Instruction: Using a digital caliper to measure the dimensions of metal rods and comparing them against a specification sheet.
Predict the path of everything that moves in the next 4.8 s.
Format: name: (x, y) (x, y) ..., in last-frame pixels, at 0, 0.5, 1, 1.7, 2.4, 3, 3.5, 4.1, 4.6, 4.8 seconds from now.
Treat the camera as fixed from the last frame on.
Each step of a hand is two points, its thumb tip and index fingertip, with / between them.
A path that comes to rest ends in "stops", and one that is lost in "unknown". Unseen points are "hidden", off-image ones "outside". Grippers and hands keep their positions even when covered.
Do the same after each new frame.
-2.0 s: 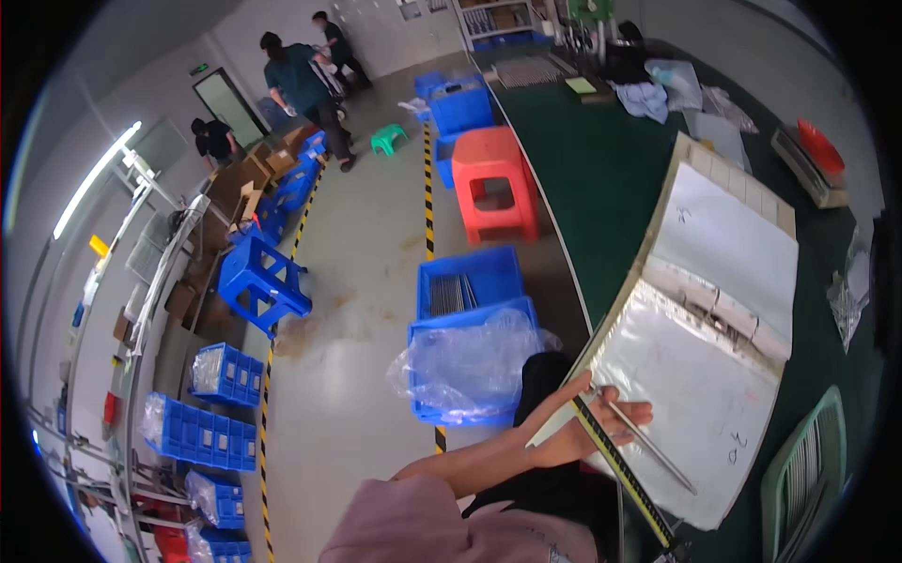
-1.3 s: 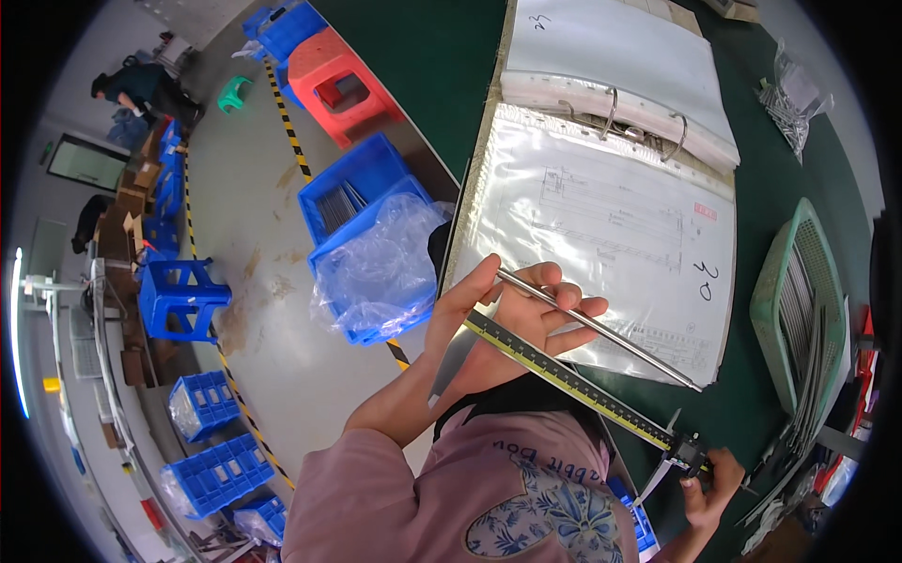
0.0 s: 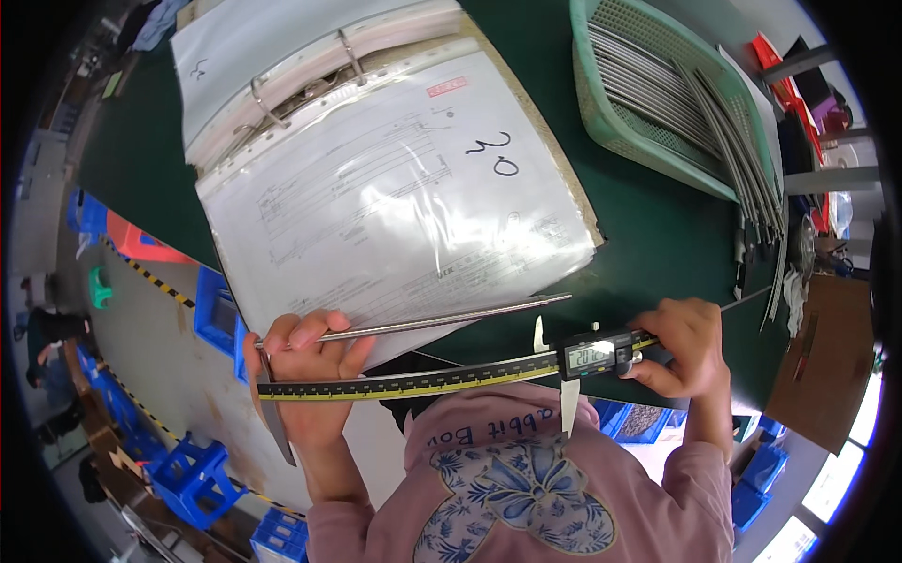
thin steel rod: (419, 324) (417, 329) hidden hidden (413, 333) (413, 333) (413, 333) (411, 332) (412, 342) (412, 334)
right hand: (618, 372)/(643, 325) (610, 377)/(641, 329) (605, 379)/(641, 331) (609, 380)/(638, 333) (621, 375)/(632, 333) (615, 378)/(634, 333) (615, 377)/(635, 333) (619, 372)/(628, 331) (605, 384)/(631, 337) (604, 387)/(638, 340)

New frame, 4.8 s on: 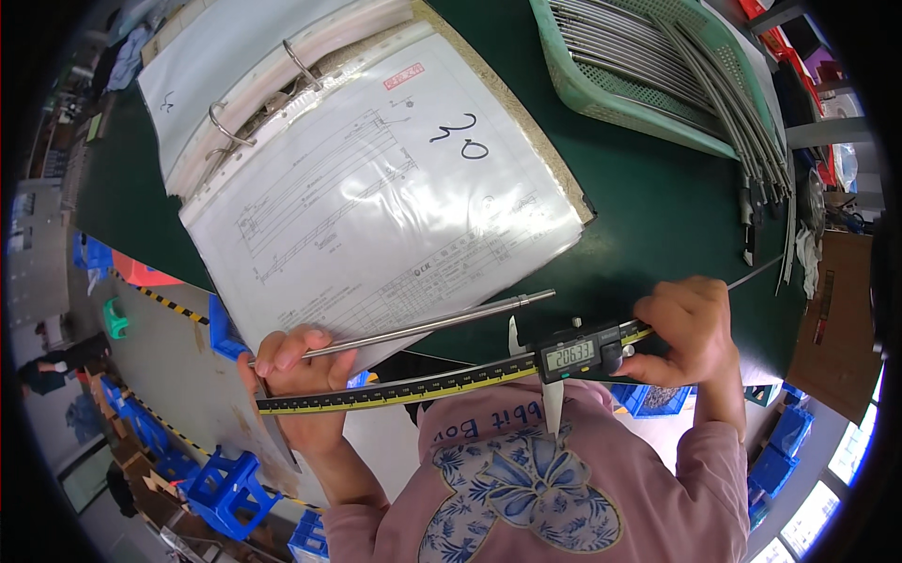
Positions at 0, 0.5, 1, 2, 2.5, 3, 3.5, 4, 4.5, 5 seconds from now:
digital caliper: (461, 381) (459, 381) (461, 381) (460, 379) (477, 355) (496, 337) (511, 333) (475, 369) (463, 372) (459, 371)
thin steel rod: (407, 331) (407, 333) (407, 333) (407, 333) (406, 320) (384, 324) (367, 324) (397, 323) (405, 325) (406, 327)
right hand: (610, 371)/(644, 318) (617, 366)/(642, 317) (615, 366)/(643, 316) (618, 360)/(637, 316) (630, 351)/(644, 302) (645, 332)/(668, 285) (649, 335)/(685, 286) (626, 349)/(652, 298) (622, 353)/(643, 301) (623, 352)/(637, 305)

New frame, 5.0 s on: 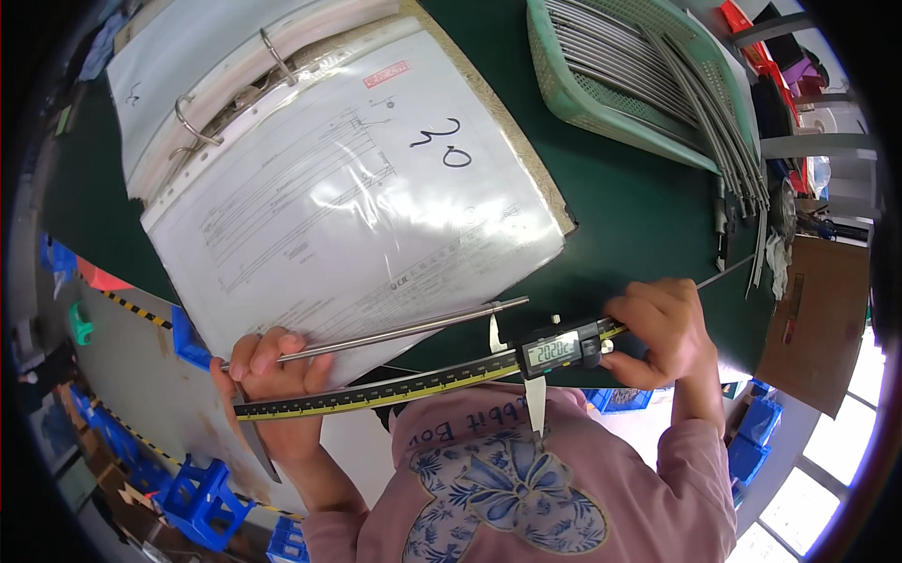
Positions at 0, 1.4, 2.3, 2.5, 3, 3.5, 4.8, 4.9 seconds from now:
digital caliper: (437, 380) (479, 368) (459, 384) (458, 384) (456, 385) (478, 354) (471, 362) (470, 362)
thin steel rod: (381, 336) (364, 344) (385, 346) (384, 345) (381, 347) (356, 339) stops
left hand: (218, 359)/(239, 379) (240, 358)/(281, 377) (240, 365)/(268, 384) (240, 365)/(268, 384) (237, 367)/(265, 389) (247, 350)/(274, 374) stops
right hand: (600, 357)/(614, 312) (623, 345)/(645, 302) (613, 357)/(622, 310) (611, 355)/(622, 308) (610, 360)/(617, 310) (631, 334)/(638, 285) (619, 338)/(630, 291) (618, 338)/(630, 291)

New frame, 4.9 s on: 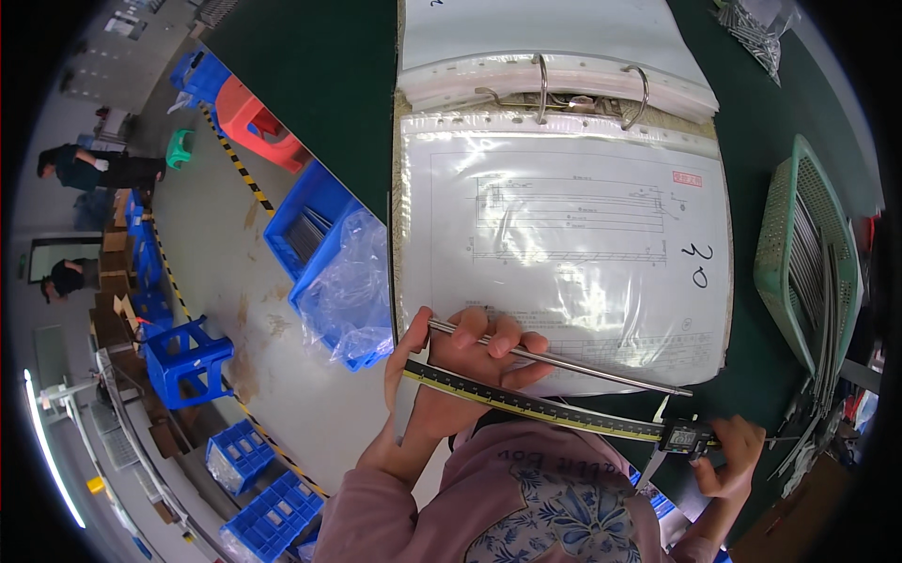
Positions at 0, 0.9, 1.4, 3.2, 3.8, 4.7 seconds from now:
digital caliper: (567, 417) (565, 414) (564, 417) (564, 419) (562, 418) (554, 433)

